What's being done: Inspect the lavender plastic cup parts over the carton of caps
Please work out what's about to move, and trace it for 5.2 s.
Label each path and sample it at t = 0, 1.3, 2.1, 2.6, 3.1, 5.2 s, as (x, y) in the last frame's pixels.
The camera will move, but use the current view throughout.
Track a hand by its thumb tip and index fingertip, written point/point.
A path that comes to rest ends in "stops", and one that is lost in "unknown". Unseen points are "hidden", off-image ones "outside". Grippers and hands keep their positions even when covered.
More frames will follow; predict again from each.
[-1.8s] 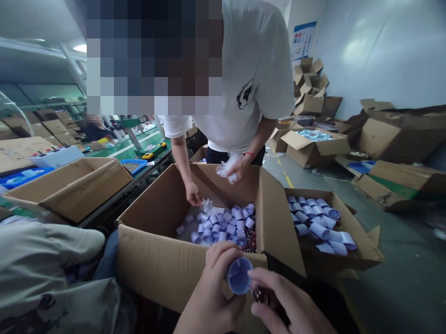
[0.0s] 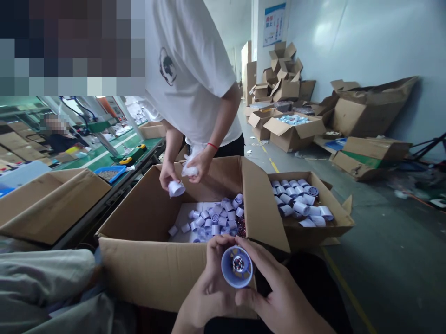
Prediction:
lavender plastic cup: (237, 266) (242, 264) (246, 248) (250, 252) (285, 195) hidden
shiny dark red insert: (238, 264) hidden (245, 244) hidden hidden hidden
left hand: (239, 296)/(227, 243) (248, 264)/(232, 249) (251, 245)/(235, 232) (253, 253)/(238, 244) (209, 217)/(205, 218) (217, 214)/(216, 221)
right hand: (235, 300)/(235, 239) (252, 270)/(244, 250) (248, 254)/(246, 232) (255, 258)/(251, 239) (269, 203)/(271, 187) (237, 233)/(230, 234)

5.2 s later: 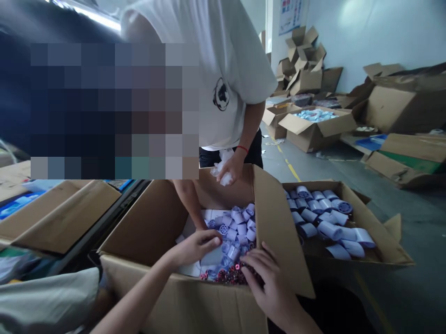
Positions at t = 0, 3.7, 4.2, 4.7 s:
left hand: (223, 241)/(222, 246) outside/(214, 301) outside/(200, 313) (229, 326)/(214, 315)

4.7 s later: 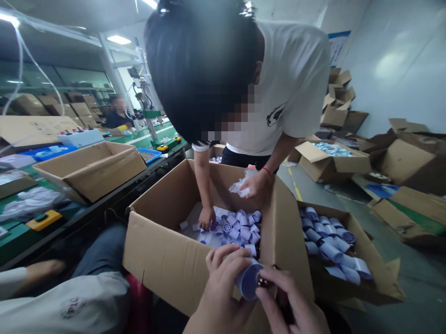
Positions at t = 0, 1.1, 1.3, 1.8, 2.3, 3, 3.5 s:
lavender plastic cup: (250, 279) (251, 277) (244, 272) (264, 275) (268, 260) (265, 262) (273, 259)
shiny dark red insert: hidden (253, 273) (245, 268) (265, 275) hidden hidden (272, 257)
left hand: (251, 282)/(250, 263) (249, 284)/(257, 263) (250, 288)/(243, 255) (270, 281)/(263, 253) (270, 263)/(257, 246) (263, 269)/(251, 248) (270, 263)/(254, 235)

